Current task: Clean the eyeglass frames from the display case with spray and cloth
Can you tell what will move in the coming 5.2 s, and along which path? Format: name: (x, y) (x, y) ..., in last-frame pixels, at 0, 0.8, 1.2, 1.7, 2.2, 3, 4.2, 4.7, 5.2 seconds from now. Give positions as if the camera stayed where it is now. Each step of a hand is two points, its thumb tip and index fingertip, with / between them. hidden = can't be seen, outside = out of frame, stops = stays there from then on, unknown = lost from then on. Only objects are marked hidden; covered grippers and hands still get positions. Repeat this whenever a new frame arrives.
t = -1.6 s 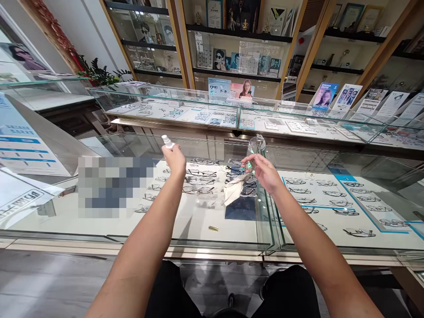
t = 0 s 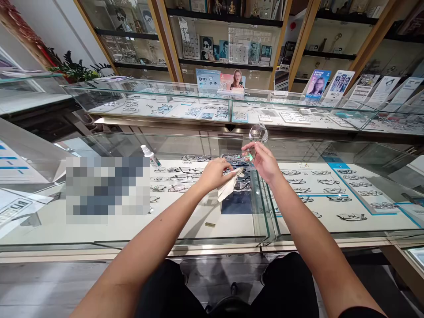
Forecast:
thin metal-framed eyeglasses: (255, 143) (255, 145) (254, 144) (250, 146) (246, 148) (241, 148) (240, 151) (231, 159) (230, 158)
cream cleaning cloth: (227, 185) (218, 162) (218, 161) (218, 165) (228, 169) (231, 170) (227, 171) (218, 165) (217, 164)
left hand: (237, 173)/(232, 174) (225, 148)/(224, 152) (223, 147)/(222, 153) (221, 147)/(216, 155) (233, 156)/(222, 162) (241, 165)/(228, 162) (234, 155)/(238, 164) (226, 150)/(231, 160) (228, 151)/(227, 164)
right hand: (253, 143)/(248, 147) (253, 143)/(248, 148) (252, 144)/(247, 149) (250, 146)/(245, 152) (244, 149)/(239, 154) (240, 152)/(236, 157) (238, 153)/(232, 157) (234, 157)/(230, 166) (231, 161)/(226, 171)

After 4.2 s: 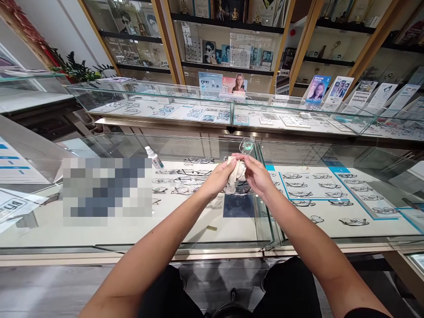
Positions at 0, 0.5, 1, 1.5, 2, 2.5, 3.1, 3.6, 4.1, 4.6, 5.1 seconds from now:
thin metal-framed eyeglasses: (245, 154) (237, 162) (236, 161) (241, 160) (243, 153) (244, 152) (241, 154) (250, 150) (247, 151) stops
cream cleaning cloth: (235, 174) (227, 168) (226, 167) (228, 168) (234, 179) (238, 173) (232, 175) (239, 178) (240, 177) (238, 179) (230, 182)
left hand: (240, 158)/(243, 167) (232, 153)/(236, 163) (234, 153)/(232, 166) (226, 147)/(235, 153) (240, 159)/(244, 164) (250, 170)/(246, 171) (244, 162)/(240, 168) (240, 160)/(240, 166) (241, 159)/(245, 168) (251, 176)/(244, 172) (246, 163)/(244, 165)
right hand: (244, 155)/(237, 160) (240, 160)/(235, 169) (237, 164)/(231, 174) (245, 157)/(238, 165) (242, 157)/(234, 161) (244, 154)/(236, 159) (241, 158)/(227, 156) (245, 157)/(236, 155) (245, 156)/(239, 157) (244, 158)/(238, 161) (239, 161)/(230, 162)

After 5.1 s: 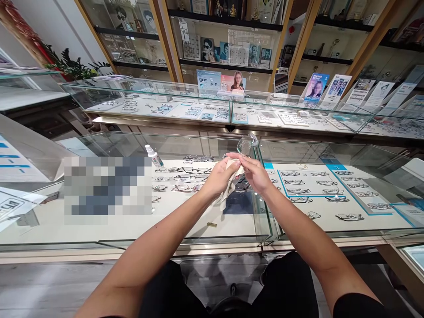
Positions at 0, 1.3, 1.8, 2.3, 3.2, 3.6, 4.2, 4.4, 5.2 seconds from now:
thin metal-framed eyeglasses: (243, 151) (246, 151) (242, 153) (244, 156) (235, 166) (236, 168) (234, 169) stops
cream cleaning cloth: (229, 178) (236, 175) (230, 186) (228, 167) (229, 164) (230, 166) (231, 166) (231, 169) (227, 161)
left hand: (245, 160)/(243, 162) (250, 173)/(245, 162) (243, 159)/(242, 165) (224, 143)/(231, 148) (229, 150)/(233, 158) (234, 157)/(236, 157) (240, 162)/(235, 160) (238, 158)/(233, 161) (233, 155)/(228, 153)
right hand: (238, 158)/(229, 160) (244, 154)/(236, 160) (238, 158)/(229, 161) (246, 151)/(241, 164) (235, 162)/(231, 173) (236, 161)/(236, 173) (234, 165)/(232, 178) (231, 167)/(230, 181) (231, 164)/(231, 178)

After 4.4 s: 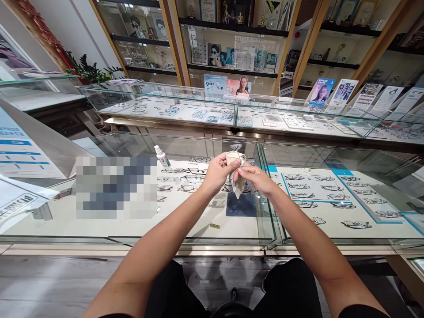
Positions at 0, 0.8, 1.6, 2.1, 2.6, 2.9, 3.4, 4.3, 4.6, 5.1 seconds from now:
thin metal-framed eyeglasses: (238, 170) (237, 168) (238, 167) (239, 169) (241, 166) (249, 153) (242, 162) (255, 127) (254, 110) (247, 100)
cream cleaning cloth: (237, 170) (233, 162) (236, 176) (235, 175) (237, 167) (218, 157) (223, 163) (224, 128) (211, 115) (198, 107)
left hand: (244, 160)/(238, 163) (240, 157)/(234, 155) (246, 162)/(241, 164) (242, 155)/(237, 161) (233, 151)/(233, 152) (224, 143)/(223, 147) (243, 169)/(235, 144) (256, 138)/(238, 103) (249, 119)/(224, 80) (234, 104)/(214, 78)
right hand: (237, 168)/(235, 182) (236, 166)/(237, 179) (240, 164)/(240, 177) (236, 168)/(236, 182) (242, 161)/(242, 173) (253, 154)/(253, 166) (250, 163)/(253, 176) (265, 122)/(269, 142) (274, 132)/(292, 93) (283, 112)/(276, 102)

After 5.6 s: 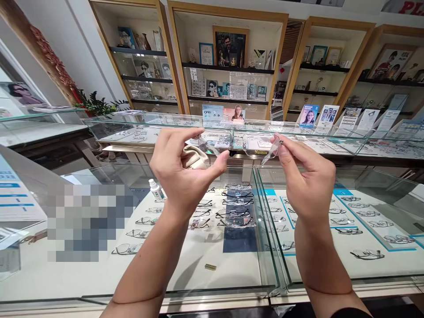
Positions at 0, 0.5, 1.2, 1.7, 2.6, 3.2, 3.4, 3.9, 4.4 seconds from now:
thin metal-framed eyeglasses: (240, 144) (239, 146) (246, 147) stops
cream cleaning cloth: (195, 158) (192, 158) (194, 159) (186, 161) (189, 162) stops
left hand: (229, 151)/(209, 133) (228, 152)/(205, 131) (231, 161)/(219, 133) (218, 161)/(216, 133) (224, 162)/(220, 135) (227, 166)/(221, 137) stops
right hand: (280, 151)/(270, 136) (263, 162)/(270, 130) (270, 154)/(275, 136) (270, 159)/(270, 142) (273, 160)/(271, 143) (270, 160)/(267, 143) (269, 161)/(266, 143) (270, 161)/(267, 145) (273, 160)/(269, 146)

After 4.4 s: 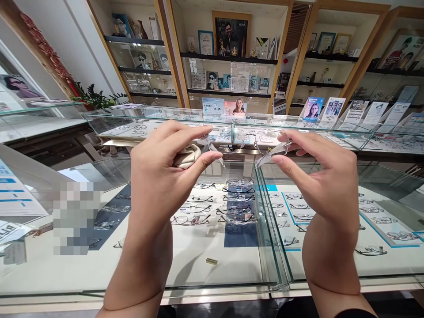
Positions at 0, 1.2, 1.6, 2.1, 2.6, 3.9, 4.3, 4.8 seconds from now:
thin metal-framed eyeglasses: (248, 143) (248, 141) (248, 141) (248, 139) (244, 132) (246, 132) (252, 136) (254, 137)
cream cleaning cloth: (187, 155) (186, 155) (186, 156) (191, 154) (192, 153) (190, 157) (195, 155) (203, 155)
left hand: (224, 163)/(220, 129) (226, 163)/(217, 127) (225, 158)/(217, 126) (234, 153)/(216, 122) (234, 146)/(208, 116) (226, 149)/(202, 112) (236, 149)/(212, 110) (240, 152)/(222, 117)
right hand: (278, 155)/(275, 139) (277, 155)/(274, 137) (277, 155)/(275, 137) (279, 156)/(280, 130) (277, 153)/(278, 121) (302, 140)/(290, 128) (303, 141)/(295, 125) (293, 141)/(290, 126)

